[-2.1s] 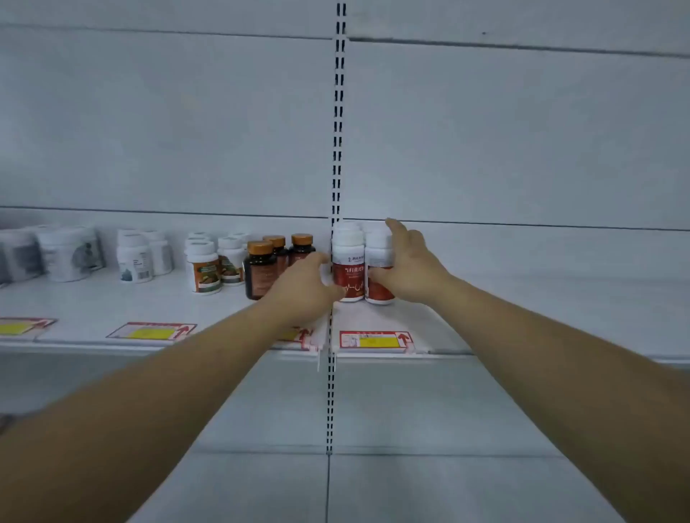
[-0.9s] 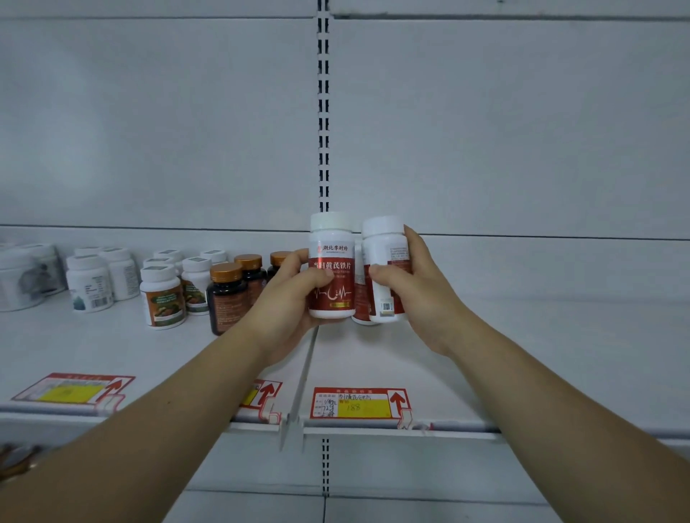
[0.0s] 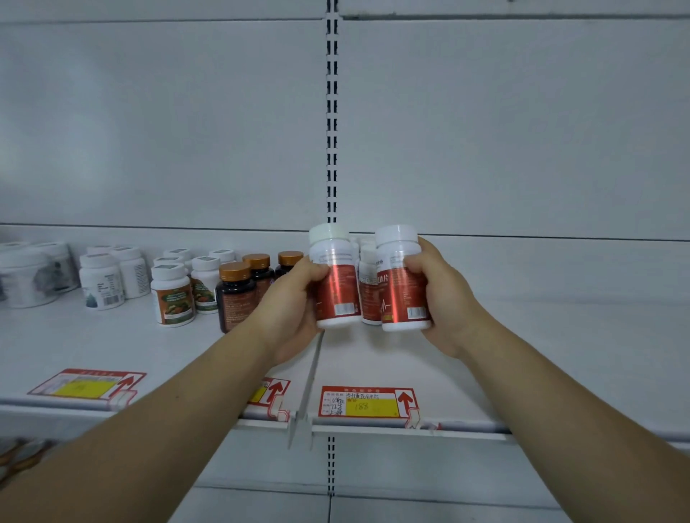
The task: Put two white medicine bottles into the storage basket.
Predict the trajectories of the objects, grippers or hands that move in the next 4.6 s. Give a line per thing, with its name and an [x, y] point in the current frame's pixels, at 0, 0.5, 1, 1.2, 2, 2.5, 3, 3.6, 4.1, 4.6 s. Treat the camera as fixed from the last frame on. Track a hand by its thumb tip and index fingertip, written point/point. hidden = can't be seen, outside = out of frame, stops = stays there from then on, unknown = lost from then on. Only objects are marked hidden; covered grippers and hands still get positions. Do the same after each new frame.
white medicine bottle with red label: [334, 276] [334, 277] [332, 277] [333, 277] [346, 285] [343, 291] [335, 274] [331, 273] [340, 278] [339, 309]
white medicine bottle with red label: [402, 278] [400, 281] [402, 282] [403, 281] [402, 285] [397, 289] [406, 268] [405, 272] [396, 278] [392, 311]
left hand: [333, 264]/[348, 253] [328, 250]/[352, 254] [330, 253]/[341, 253] [329, 254]/[344, 243] [339, 267]/[319, 210] [332, 265]/[342, 236] [349, 279]/[343, 237] [331, 273]/[345, 242] [343, 300]/[325, 213] [345, 324]/[347, 246]
right hand: [393, 258]/[384, 238] [384, 261]/[391, 227] [396, 255]/[389, 231] [396, 256]/[393, 225] [401, 258]/[420, 204] [391, 261]/[386, 235] [399, 275]/[395, 233] [395, 276]/[388, 242] [391, 271]/[394, 230] [387, 319]/[387, 252]

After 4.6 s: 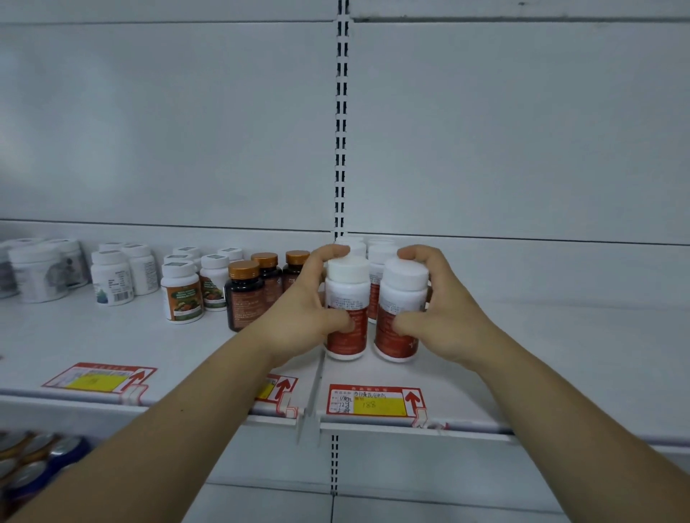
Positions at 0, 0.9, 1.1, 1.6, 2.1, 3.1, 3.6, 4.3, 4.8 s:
white medicine bottle with red label: [347, 308] [346, 309] [345, 309] [313, 278] outside outside outside outside outside
white medicine bottle with red label: [400, 311] [393, 311] [391, 311] [394, 271] outside outside outside outside outside
left hand: [352, 324]/[356, 245] [355, 312]/[346, 246] [354, 308]/[344, 247] [314, 275]/[309, 234] outside outside outside outside outside
right hand: [395, 318]/[395, 252] [392, 299]/[406, 241] [379, 305]/[399, 245] [380, 259]/[391, 218] outside outside outside outside outside

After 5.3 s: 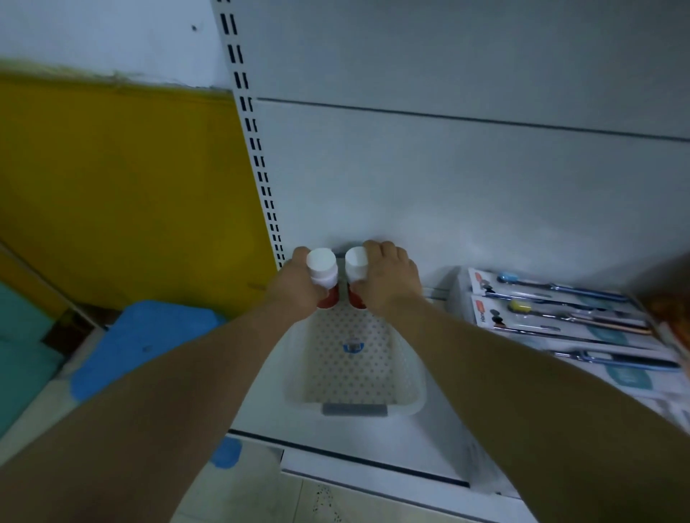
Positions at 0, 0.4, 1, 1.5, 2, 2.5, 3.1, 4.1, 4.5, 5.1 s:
left hand: [328, 289]/[312, 260] [337, 327]/[329, 265] unknown
right hand: [355, 283]/[367, 244] [388, 300]/[422, 259] unknown

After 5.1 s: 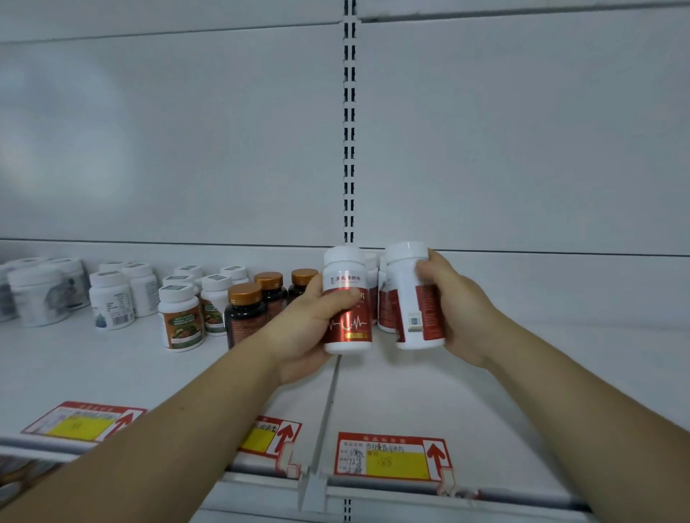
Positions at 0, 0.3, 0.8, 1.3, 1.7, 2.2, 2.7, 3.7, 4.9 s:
white medicine bottle with red label: [346, 300] [344, 292] [339, 296] [348, 304] [354, 293] [361, 329] [362, 329] stops
white medicine bottle with red label: [415, 295] [416, 295] [423, 296] [419, 298] [408, 287] [407, 331] stops
white medicine bottle with red label: [372, 286] [372, 286] [372, 286] [372, 286] [372, 286] [372, 286] [372, 286] [372, 286] [341, 205]
white medicine bottle with red label: [386, 293] [386, 293] [386, 293] [386, 293] [386, 293] [386, 293] [386, 293] [386, 293] [457, 192]
left hand: [368, 296]/[365, 274] [342, 273]/[363, 274] [347, 278]/[363, 274] [348, 278]/[369, 282] [356, 319]/[355, 256] [368, 327]/[361, 273] [368, 327]/[363, 275] [368, 240]/[359, 214] [306, 156]/[344, 172]
right hand: [404, 269]/[391, 254] [407, 273]/[395, 256] [399, 277]/[392, 260] [402, 276]/[388, 262] [412, 312]/[402, 249] [387, 322]/[391, 270] [394, 323]/[392, 275] [384, 249]/[395, 223] [475, 136]/[450, 126]

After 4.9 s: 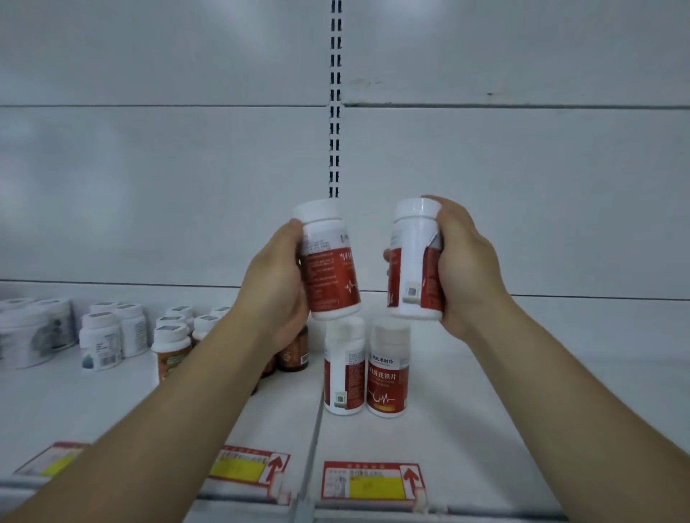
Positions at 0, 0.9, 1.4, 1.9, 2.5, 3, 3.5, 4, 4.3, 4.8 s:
white medicine bottle with red label: [328, 259] [301, 352] [301, 369] [322, 363] outside hidden outside outside outside outside
white medicine bottle with red label: [416, 259] [391, 359] [394, 377] [397, 378] [149, 458] outside outside outside outside outside
left hand: [300, 219]/[330, 231] [305, 316]/[330, 310] [316, 350]/[320, 320] [305, 332]/[336, 318] outside/[70, 415] unknown
right hand: [434, 208]/[414, 199] [394, 304]/[392, 269] [410, 312]/[407, 275] [411, 318]/[390, 294] [137, 415]/[174, 329] outside outside outside outside outside

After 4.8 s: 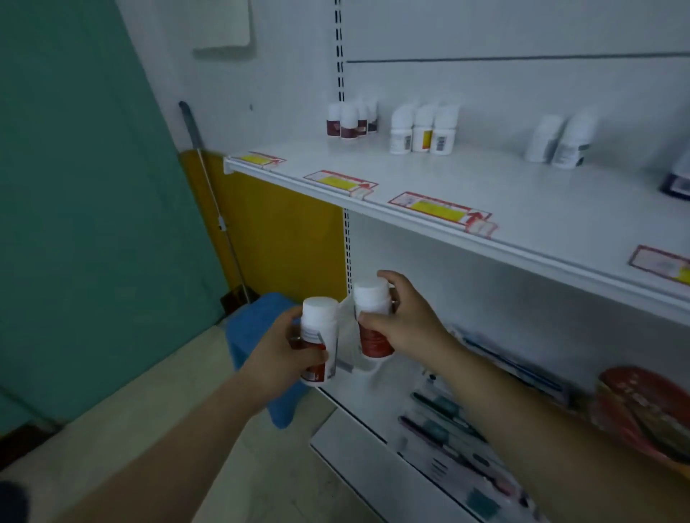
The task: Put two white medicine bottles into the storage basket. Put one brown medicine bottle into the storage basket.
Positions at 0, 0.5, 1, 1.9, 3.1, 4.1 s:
white medicine bottle with red label: [318, 341] [321, 296] [351, 307] [325, 288] hidden hidden
white medicine bottle with red label: [374, 318] [360, 311] [379, 314] [355, 301] hidden hidden
left hand: [325, 354]/[315, 312] [327, 306]/[334, 275] [350, 320]/[357, 293] [345, 338]/[374, 304] unknown
right hand: [358, 313]/[372, 268] [359, 312]/[377, 293] [377, 325]/[394, 304] [389, 324]/[429, 315] unknown

